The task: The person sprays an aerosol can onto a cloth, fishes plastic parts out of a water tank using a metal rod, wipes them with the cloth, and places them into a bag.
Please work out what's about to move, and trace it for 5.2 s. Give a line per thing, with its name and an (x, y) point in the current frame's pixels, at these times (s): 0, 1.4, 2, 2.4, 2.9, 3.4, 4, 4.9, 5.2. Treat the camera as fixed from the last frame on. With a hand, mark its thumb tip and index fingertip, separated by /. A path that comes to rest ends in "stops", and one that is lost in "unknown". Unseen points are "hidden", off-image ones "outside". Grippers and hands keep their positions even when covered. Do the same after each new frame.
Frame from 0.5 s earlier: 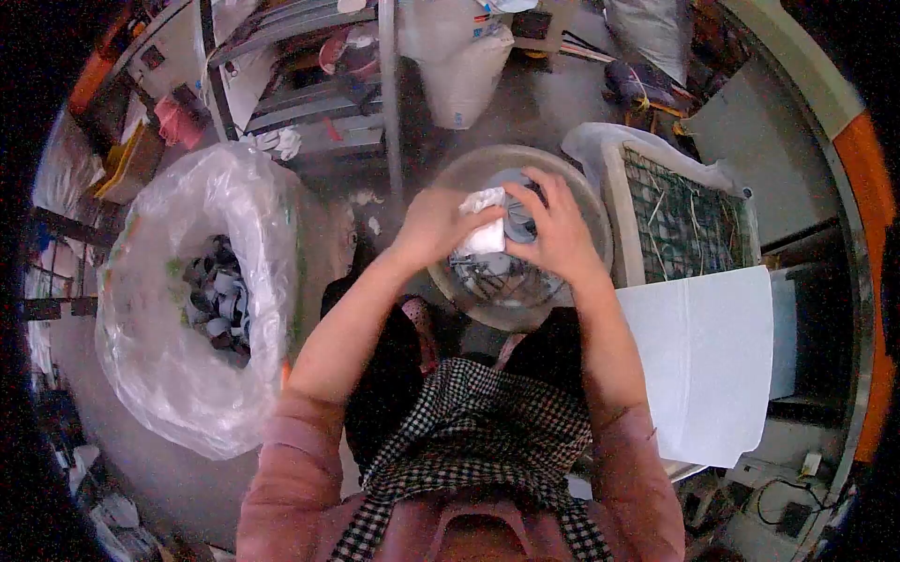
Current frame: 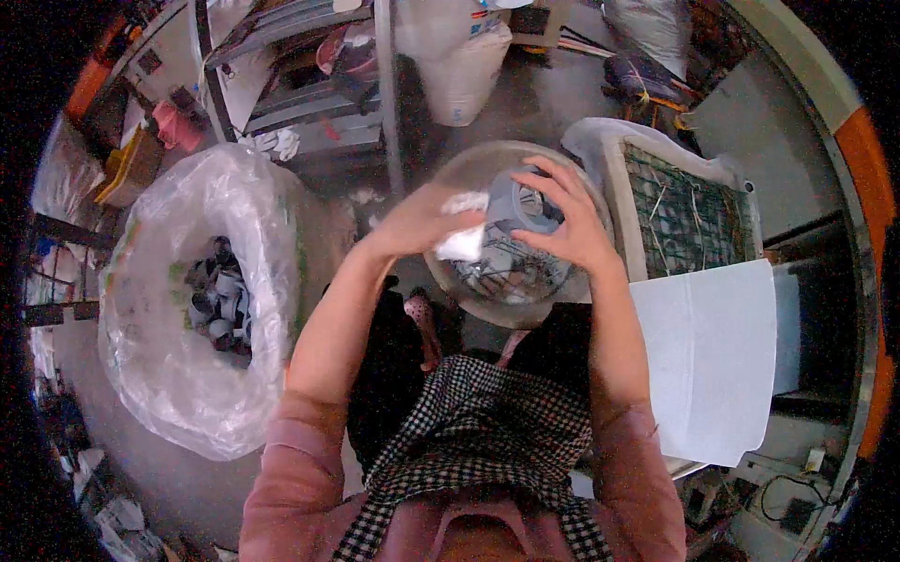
white wiping cloth: (463, 229) (462, 271) (467, 258) (492, 239) (509, 237) (493, 223) (473, 202) (352, 202) (436, 257)
gray plastic part with handle: (522, 207) (530, 185) (530, 175) (532, 182) (545, 162) (527, 185) (510, 209) (497, 190) (511, 189)
left hand: (486, 218)/(481, 222) (488, 261)/(512, 220) (495, 247)/(514, 194) (503, 222)/(509, 232) (514, 232)/(505, 213) (492, 202)/(481, 142) (489, 188)/(496, 176) (350, 176)/(367, 186) (453, 259)/(447, 249)
right hand: (522, 235)/(517, 180) (544, 185)/(546, 173) (549, 175)/(544, 163) (536, 193)/(549, 175) (562, 180)/(564, 146) (532, 205)/(561, 147) (511, 231)/(521, 160) (543, 167)/(506, 165) (554, 170)/(516, 173)

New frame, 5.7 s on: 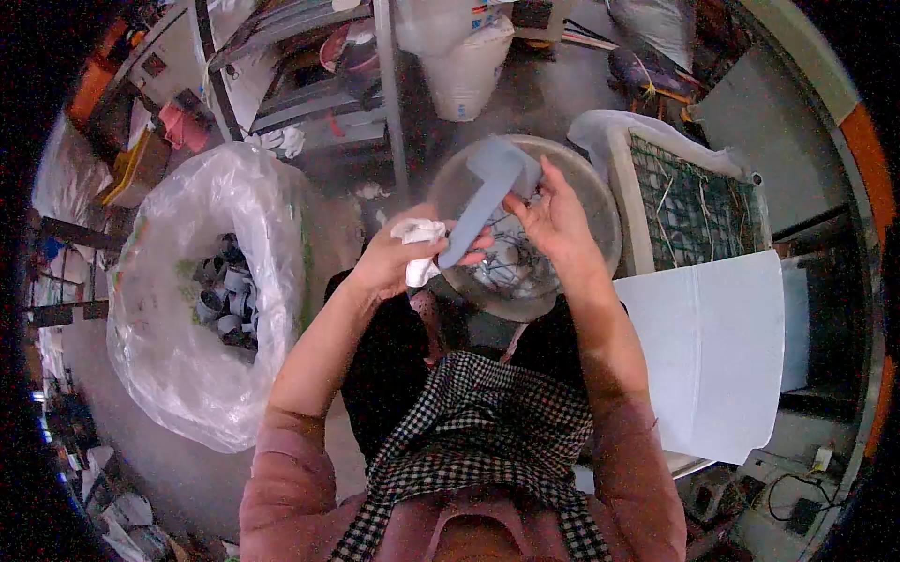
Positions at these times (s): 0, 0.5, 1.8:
white wiping cloth: (419, 250) (364, 152) hidden
gray plastic part with handle: (495, 180) (511, 169) hidden
left hand: (449, 239)/(456, 218) (358, 137)/(360, 133) (279, 164)/(258, 135)
right hand: (546, 158)/(523, 162) (548, 154)/(533, 159) (771, 384)/(785, 388)

